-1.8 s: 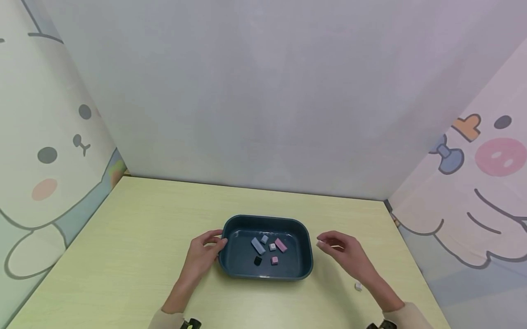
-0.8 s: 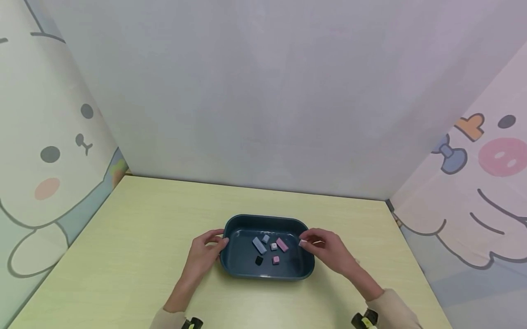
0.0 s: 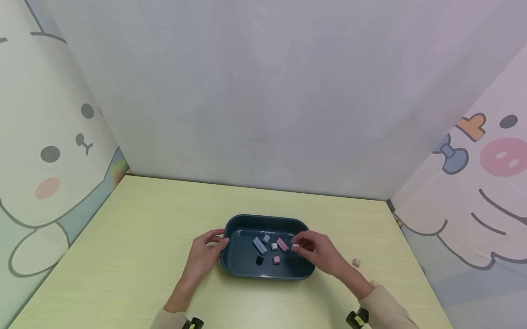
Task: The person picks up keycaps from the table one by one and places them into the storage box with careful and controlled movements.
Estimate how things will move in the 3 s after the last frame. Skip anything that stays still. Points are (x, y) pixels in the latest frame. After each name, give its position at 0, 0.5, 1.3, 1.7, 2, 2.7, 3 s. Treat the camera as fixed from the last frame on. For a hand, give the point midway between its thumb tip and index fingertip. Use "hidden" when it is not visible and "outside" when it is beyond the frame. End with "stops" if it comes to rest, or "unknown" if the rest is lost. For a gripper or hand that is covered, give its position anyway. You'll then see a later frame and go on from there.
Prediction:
small white keycap: (295, 247) (291, 249) (286, 254) (285, 257) stops
right hand: (294, 249) (289, 252) (284, 258) stops

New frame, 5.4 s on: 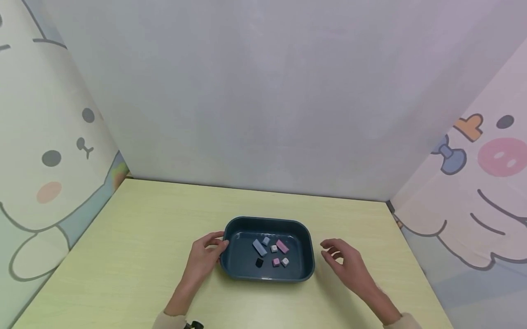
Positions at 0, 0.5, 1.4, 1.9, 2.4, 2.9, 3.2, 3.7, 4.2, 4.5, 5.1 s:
right hand: (324, 253) (333, 256) (347, 260) (354, 262) (359, 264) (360, 265) (360, 267) (358, 266) (361, 266) (362, 263) (359, 255)

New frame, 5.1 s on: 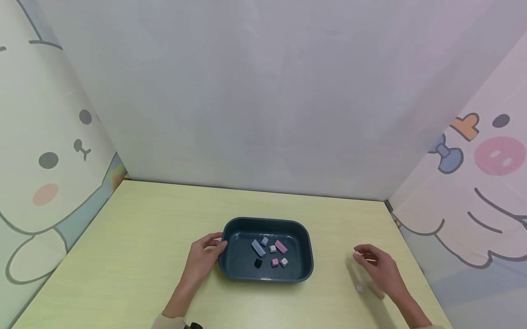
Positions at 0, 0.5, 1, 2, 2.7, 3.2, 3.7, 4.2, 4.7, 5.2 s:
small beige keycap: (357, 253) (352, 250) (347, 247) (336, 241) (324, 239) (317, 238) (312, 239) (305, 239) (299, 241) (293, 246)
right hand: (357, 254) (354, 251) (349, 247) (336, 243) (324, 241) (316, 240) (311, 241) (304, 243) (298, 245) (292, 251)

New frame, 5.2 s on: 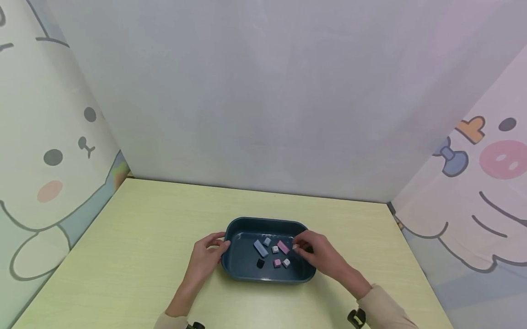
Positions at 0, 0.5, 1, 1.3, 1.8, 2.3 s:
small beige keycap: (296, 247) (292, 251) (292, 254) (291, 256) stops
right hand: (295, 251) (290, 255) (290, 259) stops

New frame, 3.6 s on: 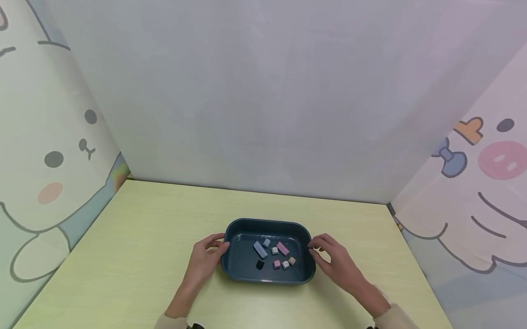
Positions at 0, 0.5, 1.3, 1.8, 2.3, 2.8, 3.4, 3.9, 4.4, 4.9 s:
right hand: (311, 254) (320, 257) (332, 261) (338, 265) (344, 271) (350, 278) (358, 289) (362, 295) stops

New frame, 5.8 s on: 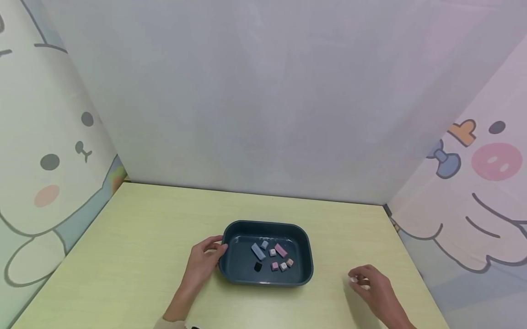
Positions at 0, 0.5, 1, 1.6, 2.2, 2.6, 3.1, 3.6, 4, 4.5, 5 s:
small white keycap: (353, 280) (349, 275) (344, 268) (338, 263) (331, 256) (326, 253) (317, 251) (308, 251) (302, 255) (294, 260) (290, 263)
right hand: (353, 286) (349, 279) (343, 274) (337, 267) (329, 262) (323, 258) (315, 257) (306, 257) (300, 261) (291, 267) (287, 271)

